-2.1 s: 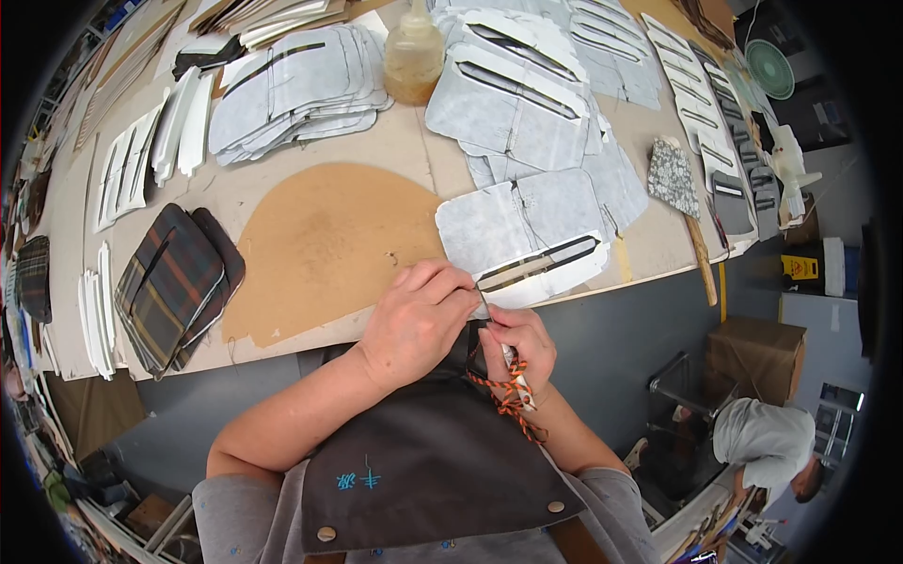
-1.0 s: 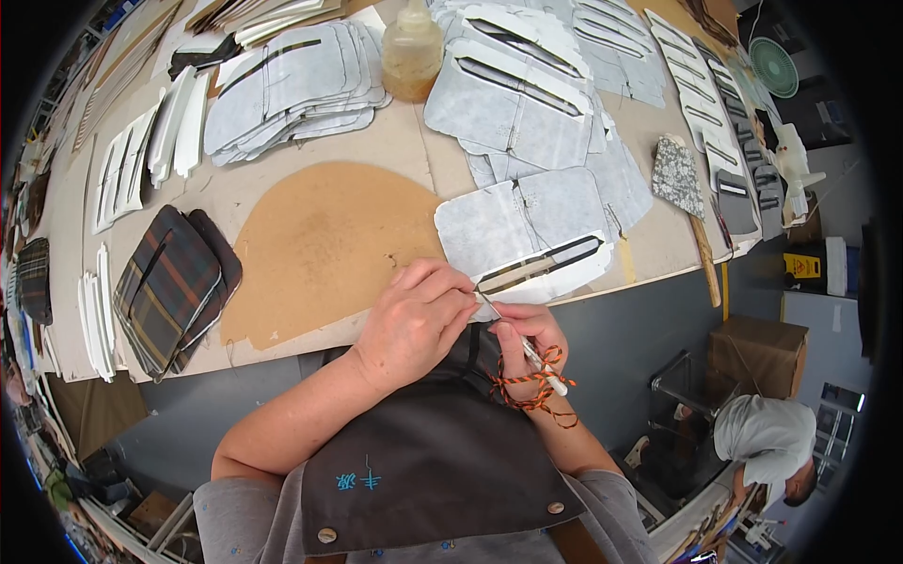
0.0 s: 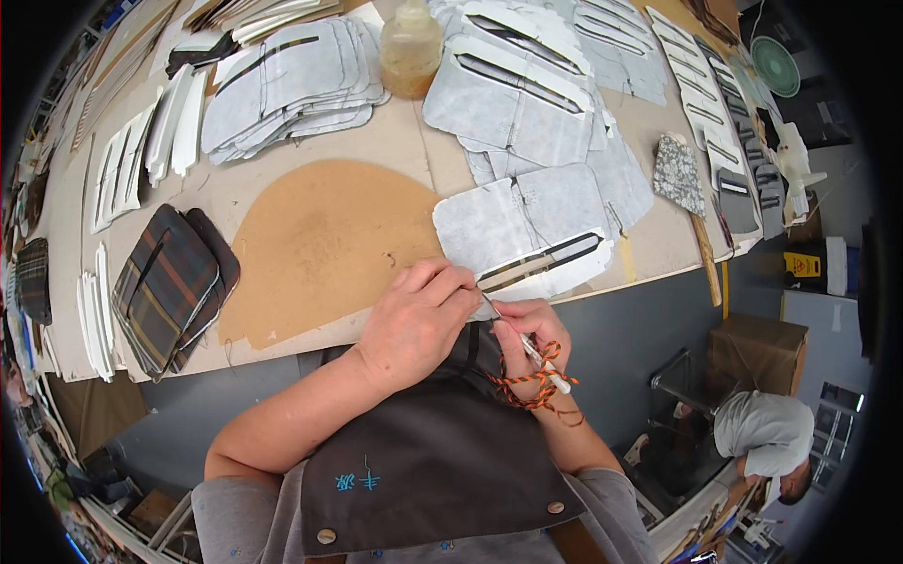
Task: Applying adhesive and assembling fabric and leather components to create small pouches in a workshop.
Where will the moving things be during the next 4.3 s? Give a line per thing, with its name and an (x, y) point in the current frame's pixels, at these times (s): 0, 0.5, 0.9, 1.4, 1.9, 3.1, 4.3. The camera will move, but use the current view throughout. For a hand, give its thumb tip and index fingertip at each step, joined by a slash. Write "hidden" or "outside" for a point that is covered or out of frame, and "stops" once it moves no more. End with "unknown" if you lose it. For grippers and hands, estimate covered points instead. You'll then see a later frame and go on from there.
plaid fabric panel with white backing and slot: (522, 235) (524, 237) (536, 262) (481, 232) (439, 253) (492, 224) (449, 202)
white awl with orange braided cord: (538, 357) (566, 330) (654, 327) (612, 272) (589, 294) (593, 284) (530, 295)
left hand: (471, 309)/(474, 299) (475, 309)/(474, 293) (445, 267)/(458, 276) (376, 209)/(400, 224) (347, 219)/(347, 221) (461, 272)/(463, 266) (451, 284)/(456, 274)
right hand: (503, 321)/(509, 321) (535, 314)/(532, 312) (644, 281)/(645, 258) (578, 237)/(597, 208) (543, 259)/(551, 234) (544, 272)/(537, 276) (494, 290)/(499, 293)

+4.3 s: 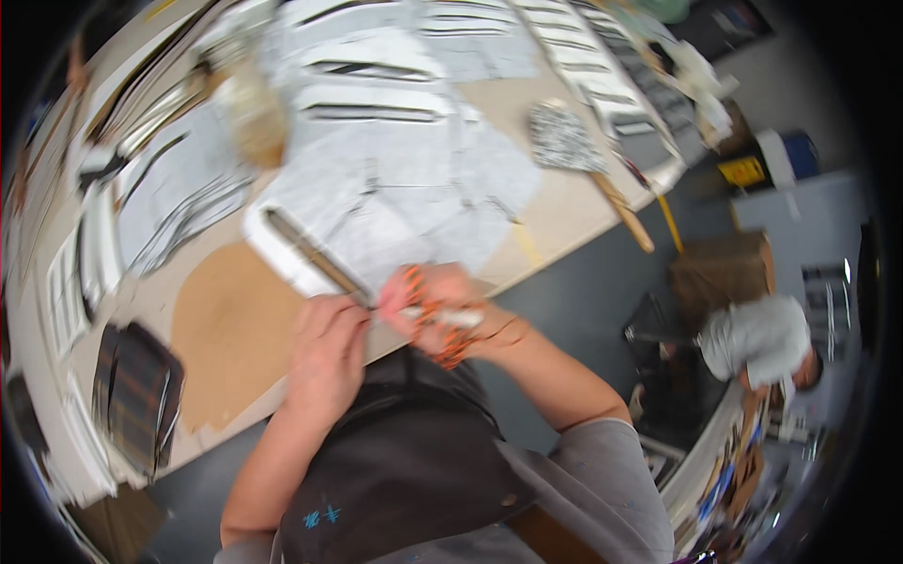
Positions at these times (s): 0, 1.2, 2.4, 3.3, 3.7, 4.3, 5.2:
plaid fabric panel with white backing and slot: (336, 251) (356, 254) stops
white awl with orange braided cord: (435, 314) (476, 332) (474, 337) (468, 306) (483, 307) (479, 320) (486, 313)
left hand: (362, 326)/(362, 316) (374, 329)/(374, 319) (384, 338)/(381, 328) (382, 341)/(378, 332) (381, 338)/(377, 330) (376, 355)/(382, 333) (377, 349)/(380, 335)
right hand: (399, 321)/(405, 322) (416, 325)/(429, 321) (425, 321)/(434, 327) (413, 316)/(421, 315) (427, 314)/(434, 312) (423, 308)/(414, 320) (427, 305)/(428, 325)

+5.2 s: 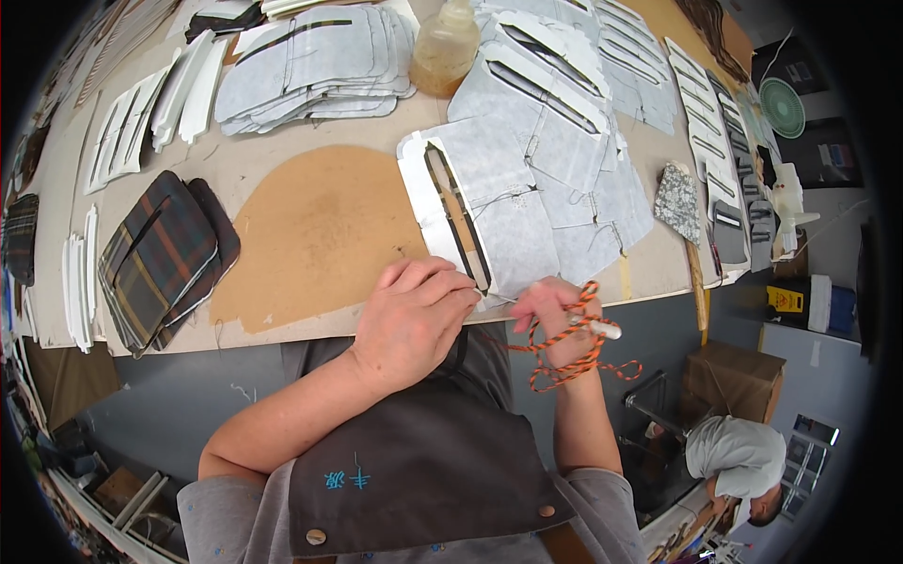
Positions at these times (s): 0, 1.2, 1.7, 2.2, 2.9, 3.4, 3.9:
plaid fabric panel with white backing and slot: (478, 211) (479, 212) (478, 212) (481, 215) (526, 326) (483, 278) (482, 271)
white awl with orange braided cord: (578, 321) (553, 353) (561, 354) (559, 351) (645, 364) (617, 317) (604, 303)
left hand: (461, 313)/(473, 300) (464, 307)/(473, 297) (462, 308)/(474, 295) (456, 316)/(478, 295) (511, 320)/(524, 275) (417, 236)/(412, 235) (409, 202)/(418, 225)
right hand: (530, 292)/(519, 310) (503, 329)/(511, 335) (515, 326)/(515, 334) (516, 319)/(508, 328) (611, 304)/(606, 309) (591, 259)/(585, 265) (577, 250)/(568, 265)

